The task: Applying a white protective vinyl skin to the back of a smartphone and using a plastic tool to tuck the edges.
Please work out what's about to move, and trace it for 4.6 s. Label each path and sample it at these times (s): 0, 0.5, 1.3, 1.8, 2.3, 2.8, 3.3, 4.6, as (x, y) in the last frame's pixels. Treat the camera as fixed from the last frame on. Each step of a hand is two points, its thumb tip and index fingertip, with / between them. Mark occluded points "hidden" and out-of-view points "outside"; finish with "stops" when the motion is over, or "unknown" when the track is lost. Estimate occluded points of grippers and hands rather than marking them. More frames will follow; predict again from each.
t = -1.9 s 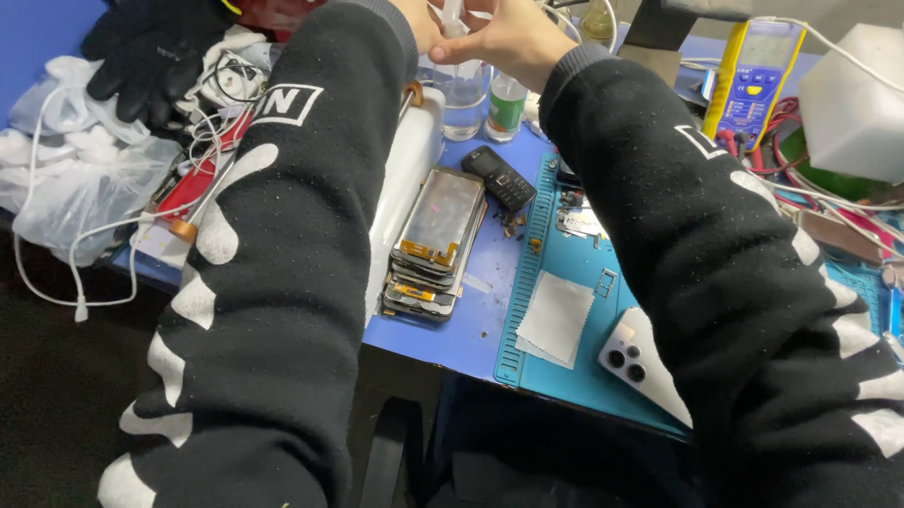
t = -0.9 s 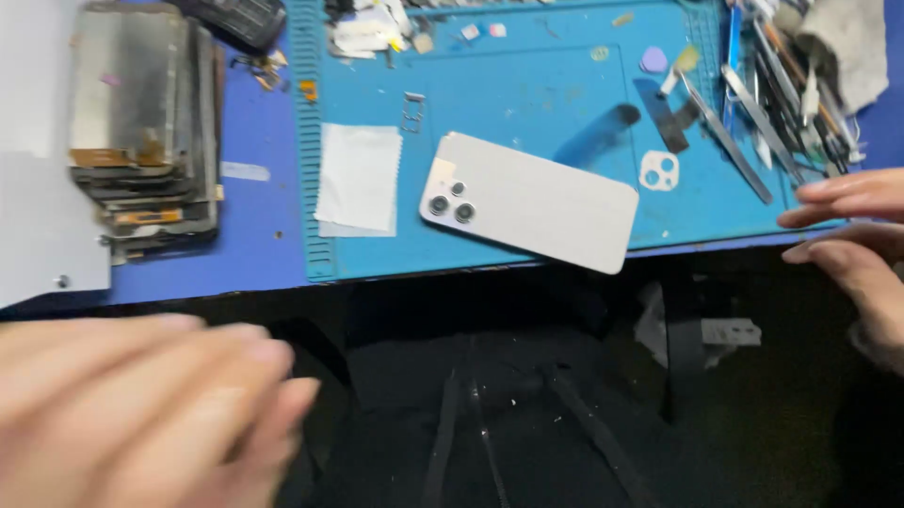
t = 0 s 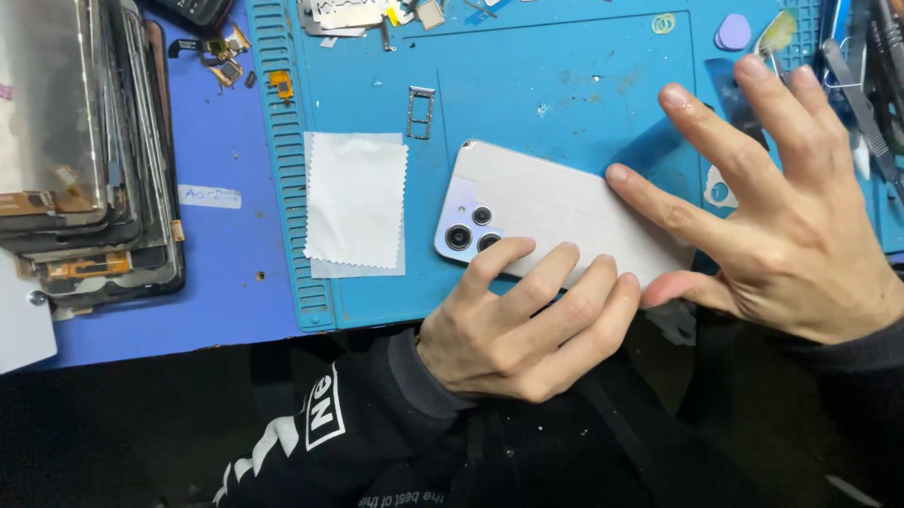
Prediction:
lavender smartphone with white-covered back: (565, 222) (565, 222) (565, 222) (565, 222) (565, 222) (565, 222) (569, 235) (575, 244)
thin dark blue flexible pry tool: (650, 145) (650, 145) (650, 145) (650, 145) (650, 145) (650, 145) (671, 141) (720, 179)
left hand: (600, 304)/(629, 279) (592, 303)/(614, 282) (596, 307)/(618, 291) (593, 306)/(619, 289) (597, 310)/(609, 295) (611, 317)/(643, 295) (614, 324)/(576, 159) (598, 322)/(596, 177)
right hand: (640, 311)/(618, 185) (641, 305)/(618, 183) (633, 290)/(623, 175) (632, 284)/(631, 163) (682, 271)/(710, 148) (763, 180)/(770, 134) (630, 175)/(625, 144) (684, 211)/(679, 197)

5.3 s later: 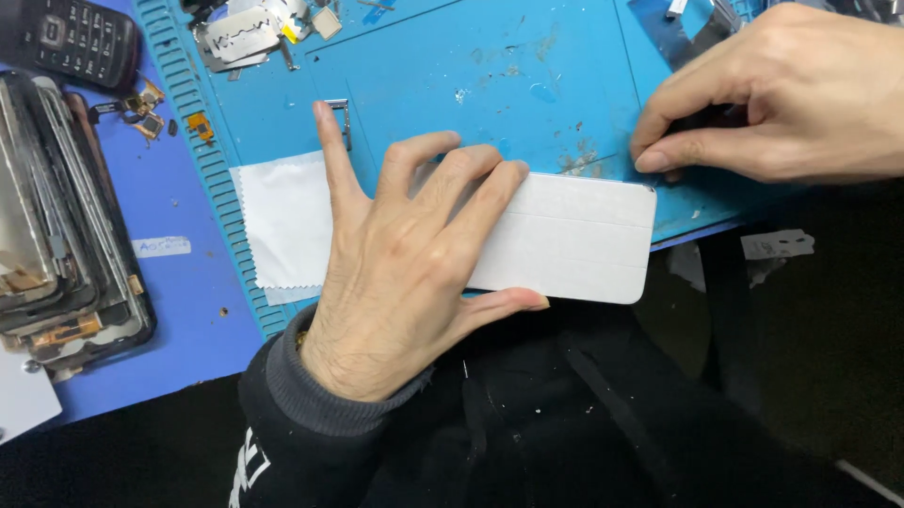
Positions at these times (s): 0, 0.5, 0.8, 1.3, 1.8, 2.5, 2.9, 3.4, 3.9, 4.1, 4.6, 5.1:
lavender smartphone with white-covered back: (530, 234) (536, 233) (534, 235) (538, 236) (541, 236) (541, 234) (523, 211) (504, 278) (525, 210) (471, 45) (467, 112) (499, 118)
thin dark blue flexible pry tool: (695, 124) (683, 134) (685, 140) (676, 149) (688, 133) (688, 140) (689, 144) hidden hidden hidden (542, 216) (546, 231)
left hand: (535, 311)/(516, 165) (547, 308)/(520, 161) (541, 311)/(520, 163) (542, 309)/(520, 165) (547, 312)/(528, 163) (544, 307)/(528, 160) (527, 352)/(502, 311) (536, 382)/(555, 321) (539, 420)/(607, 280) (339, 77)/(554, 55) (345, 87)/(519, 105) (372, 93)/(528, 88)
right hand: (657, 173)/(654, 158) (644, 183)/(637, 168) (653, 184)/(650, 169) (655, 187)/(647, 176) (657, 181)/(646, 170) (646, 193)/(648, 181) (642, 200)/(650, 184) (609, 339)/(607, 324) (594, 305)/(584, 300) (548, 216)/(549, 208) (545, 215)/(535, 227) (541, 236)/(528, 240)

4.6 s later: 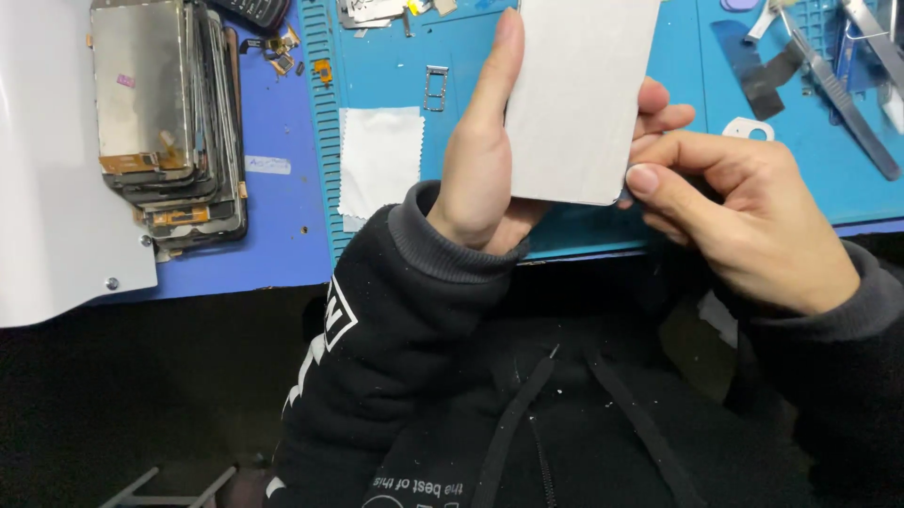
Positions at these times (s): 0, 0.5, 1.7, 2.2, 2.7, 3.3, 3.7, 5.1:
lavender smartphone with white-covered back: (582, 73) (608, 83) (583, 59) (585, 60) (585, 64) (596, 69) (570, 63) (555, 42)
thin dark blue flexible pry tool: (631, 181) (633, 197) (644, 164) (640, 162) (637, 174) (654, 177) (640, 168) (649, 157)
left hand: (493, 26)/(636, 62) (515, 32)/(644, 52) (486, 23)/(643, 62) (489, 24)/(642, 68) (484, 30)/(635, 55) (502, 32)/(643, 51) (474, 33)/(627, 54) (461, 26)/(626, 46)
right hand: (636, 177)/(622, 194) (628, 200)/(612, 207) (648, 174)/(630, 184) (643, 163)/(622, 186) (638, 183)/(621, 199) (648, 192)/(629, 203) (630, 188)/(615, 205) (635, 169)/(618, 199)

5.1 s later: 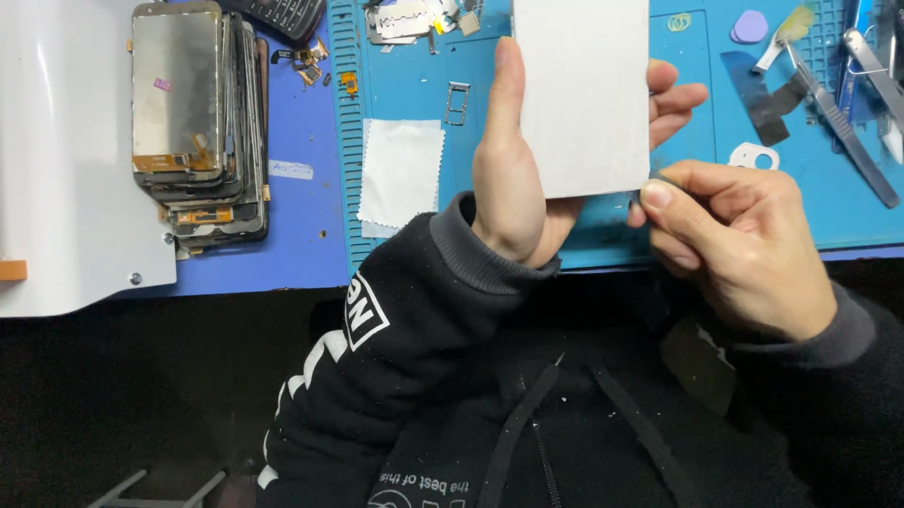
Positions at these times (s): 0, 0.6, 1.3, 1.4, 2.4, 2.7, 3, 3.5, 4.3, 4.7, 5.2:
lavender smartphone with white-covered back: (581, 68) (556, 63) (533, 65) (547, 68) (539, 66) (523, 68) (519, 69) (490, 89) (456, 100) (463, 95) (447, 180)
thin dark blue flexible pry tool: (664, 181) (665, 170) (651, 177) (643, 178) (645, 192) (635, 196) (624, 201) (656, 200) (600, 214) (594, 214) (628, 186)
left hand: (492, 49)/(647, 76) (466, 74)/(623, 79) (450, 93)/(608, 78) (451, 88)/(606, 81) (456, 95)/(610, 82) (447, 105)/(598, 75) (446, 112)/(589, 71) (362, 95)/(539, 25) (391, 110)/(498, 39) (409, 66)/(511, 20) (530, 185)/(462, 73)
right hand: (651, 191)/(632, 219) (646, 175)/(624, 197) (629, 181)/(610, 209) (628, 190)/(613, 218) (613, 191)/(595, 218) (603, 194)/(584, 221) (594, 201)/(577, 227) (636, 205)/(619, 228) (614, 209)/(594, 247) (610, 205)/(591, 245) (634, 188)/(609, 223)

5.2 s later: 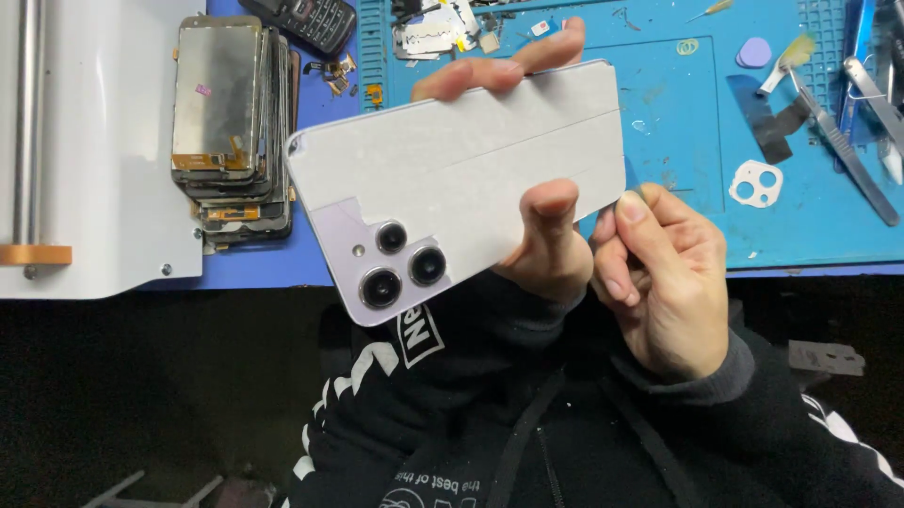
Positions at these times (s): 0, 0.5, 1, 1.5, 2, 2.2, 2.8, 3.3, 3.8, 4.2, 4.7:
lavender smartphone with white-covered back: (459, 181) (457, 130) (469, 120) (481, 118) (498, 145) (588, 134) (718, 107) (733, 83) (719, 83) (512, 102) (528, 100)
thin dark blue flexible pry tool: (630, 195) (618, 200) (616, 196) (608, 201) (702, 146) (745, 121) (898, 32) outside (819, 61) (867, 148) (725, 176)
left hand: (538, 185)/(476, 83) (480, 106)/(479, 62) (511, 87)/(494, 50) (507, 79)/(496, 47) (667, 131)/(537, 76) (715, 230)/(606, 2) (700, 174)/(673, 47) (723, 126)/outside (742, 90)/outside (516, 30)/outside (534, 31)/outside
right hand: (636, 197)/(611, 230) (620, 203)/(593, 238) (622, 197)/(592, 231) (619, 204)/(592, 239) (661, 172)/(626, 210) (721, 165)/(680, 190) (883, 44)/(824, 78) (860, 64)/(878, 30) (804, 76)/(814, 41) (798, 115)/(770, 104) (718, 168)/(698, 158)

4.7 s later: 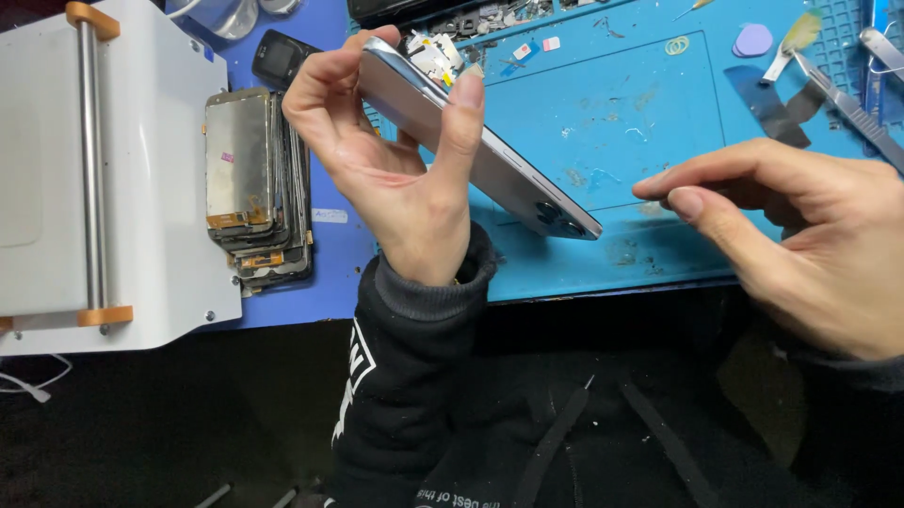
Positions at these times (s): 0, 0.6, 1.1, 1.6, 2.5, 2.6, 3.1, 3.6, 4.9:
lavender smartphone with white-covered back: (483, 148) (714, 118) (708, 84) (707, 83) (727, 96) (725, 98) (719, 83) (693, 100) (700, 88)
thin dark blue flexible pry tool: (692, 195) (819, 30) (778, 41) (774, 53) (739, 129) (732, 133) (720, 148) (705, 139) (712, 133)
left hand: (476, 91)/(357, 64) (717, 116)/(727, 20) (692, 151)/outside (687, 148)/(737, 6) (706, 107)/(757, 8) (705, 81)/(749, 13) (669, 73)/(736, 1) (614, 134)/(713, 1) (664, 99)/(718, 8)
right hand: (683, 188)/(664, 179) (783, 44)/outside (771, 52)/(792, 27) (768, 64)/(776, 47) (722, 130)/(736, 109) (712, 137)/(724, 118) (709, 141)/(715, 130) (697, 147)/(714, 121) (698, 140)/(708, 134)

